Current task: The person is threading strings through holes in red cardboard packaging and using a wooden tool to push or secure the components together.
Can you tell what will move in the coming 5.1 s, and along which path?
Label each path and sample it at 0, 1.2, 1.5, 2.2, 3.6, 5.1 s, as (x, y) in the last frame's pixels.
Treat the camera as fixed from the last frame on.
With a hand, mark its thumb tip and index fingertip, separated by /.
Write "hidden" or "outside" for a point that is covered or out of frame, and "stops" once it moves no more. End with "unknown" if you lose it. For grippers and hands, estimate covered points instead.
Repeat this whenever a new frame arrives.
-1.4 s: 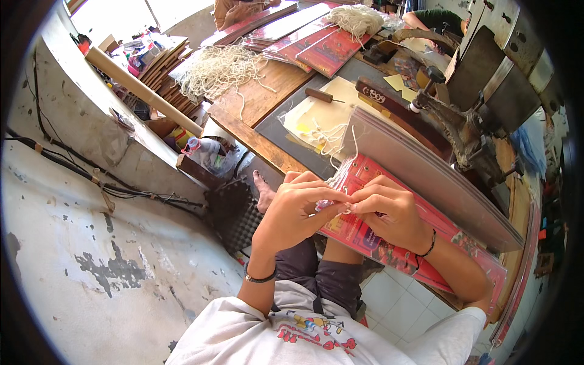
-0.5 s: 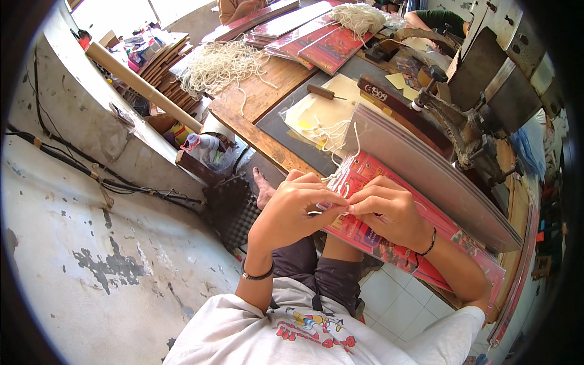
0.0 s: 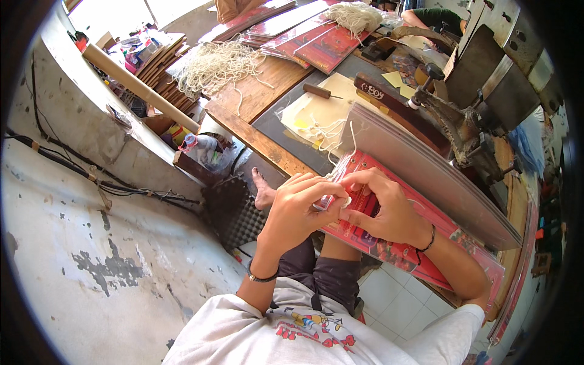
white string: (346, 202) (339, 197) (337, 199) (335, 196) (339, 205) (336, 208)
left hand: (341, 205)/(342, 193) (334, 195)/(334, 182) (327, 189)/(330, 184) (320, 182)/(322, 174) (341, 188)/(339, 183) (338, 194)/(341, 182)
right hand: (347, 208)/(348, 195) (348, 202)/(349, 195) (349, 198)/(349, 193) (351, 195)/(354, 192) (348, 201)/(350, 193) (349, 202)/(348, 187)

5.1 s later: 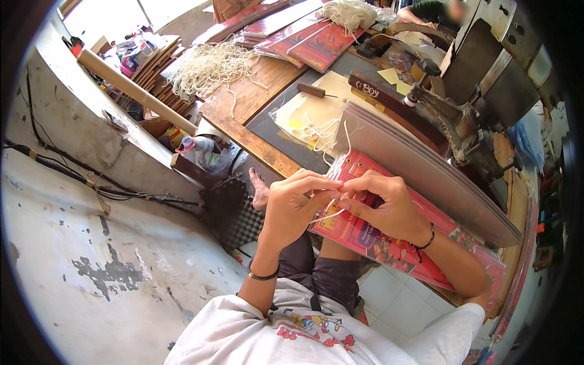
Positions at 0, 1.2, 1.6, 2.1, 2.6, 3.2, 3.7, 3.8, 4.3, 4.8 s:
white string: (332, 209) (336, 198) (334, 202) (331, 199) stops
left hand: (334, 195)/(336, 182) (336, 199)/(336, 188) (334, 199)/(331, 190) (310, 190)/(305, 185) (325, 240)/(317, 216) outside (332, 136)/(339, 108) (330, 134)/(338, 106) (320, 131)/(340, 104) (330, 219)/(344, 177)
right hand: (344, 204)/(344, 188) (346, 200)/(348, 190) (346, 202)/(346, 193) (355, 185)/(353, 173) (371, 178)/(368, 162) (353, 195)/(349, 185) (343, 213)/(341, 207) (342, 213)/(340, 207) (340, 217)/(338, 211) (345, 204)/(342, 202)

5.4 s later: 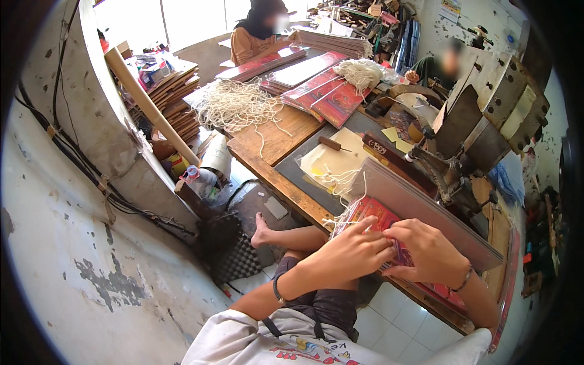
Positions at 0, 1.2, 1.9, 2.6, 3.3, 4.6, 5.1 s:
bundle of long red packaging cards: (429, 212) (421, 226) (404, 257) (404, 263) (394, 266) (447, 266) (438, 258)
left hand: (376, 258)/(387, 249) (372, 195)/(371, 177) (315, 231)/(316, 210) (318, 241)/(334, 215) (296, 236)/(292, 195) (374, 225)/(381, 209) (382, 222)/(386, 194)
right hand: (389, 268)/(392, 237) (477, 268)/(487, 266) (482, 300)/(486, 299) (461, 300)/(470, 300) (463, 299)/(470, 298) (483, 302)/(505, 288) (478, 294)/(489, 286)

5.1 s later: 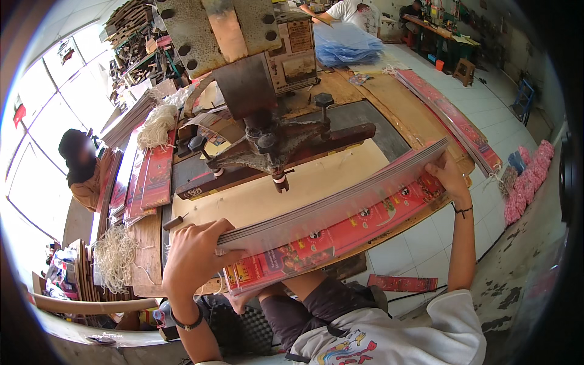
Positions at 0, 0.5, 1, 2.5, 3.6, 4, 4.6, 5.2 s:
bundle of long red packaging cards: (339, 208) (323, 216) (325, 215) (326, 220) (291, 266) (292, 271) (291, 273) (277, 281)
left hand: (246, 255)/(226, 230) (199, 260)/(166, 219) (209, 257)/(188, 246) (183, 267)/(165, 251) (192, 326)/(185, 327) (194, 332)/(186, 330) (195, 336)/(186, 333) (175, 329)/(164, 333)
right hand: (430, 164)/(433, 143) (431, 166)/(432, 146) (427, 173)/(432, 151) (431, 180)/(423, 134) (386, 211)/(371, 196) (407, 233)/(365, 195) (405, 232)/(366, 201) (401, 226)/(370, 201)

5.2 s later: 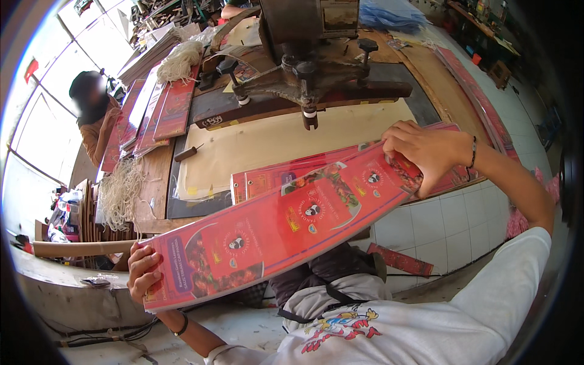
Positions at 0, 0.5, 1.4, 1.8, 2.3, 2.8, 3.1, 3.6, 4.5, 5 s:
bundle of long red packaging cards: (290, 224) (307, 217) (297, 216) (297, 215) (290, 195) (406, 39) outside hidden (482, 78) (480, 87)
left hand: (170, 270)/(157, 274) (194, 262)/(185, 254) (174, 249)/(181, 234) (186, 253)/(184, 237) (163, 249)/(163, 245) (172, 210)/(171, 203) (191, 184)/(193, 179) (201, 189)/(202, 183) (198, 192)/(199, 191) (194, 194)/(195, 192)
right hand: (419, 191)/(394, 158) (418, 196)/(396, 163) (426, 180)/(411, 149) (425, 176)/(412, 143) (457, 137)/(463, 115) unknown

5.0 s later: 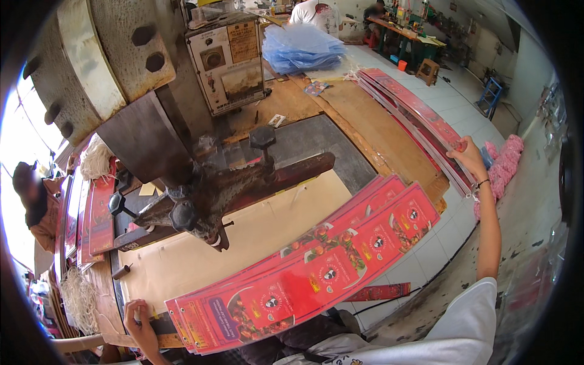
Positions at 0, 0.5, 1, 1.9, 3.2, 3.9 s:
left hand: (142, 307)/(143, 305) (142, 307)/(142, 305) (139, 306)/(140, 304) (143, 306)/(144, 304) (96, 233)/(89, 227) (111, 229)/(97, 221)
right hand: (449, 153)/(461, 142) (449, 159)/(460, 146) (450, 160)/(459, 149) (450, 148)/(458, 140) (220, 361)/(231, 345) (220, 359)/(229, 343)

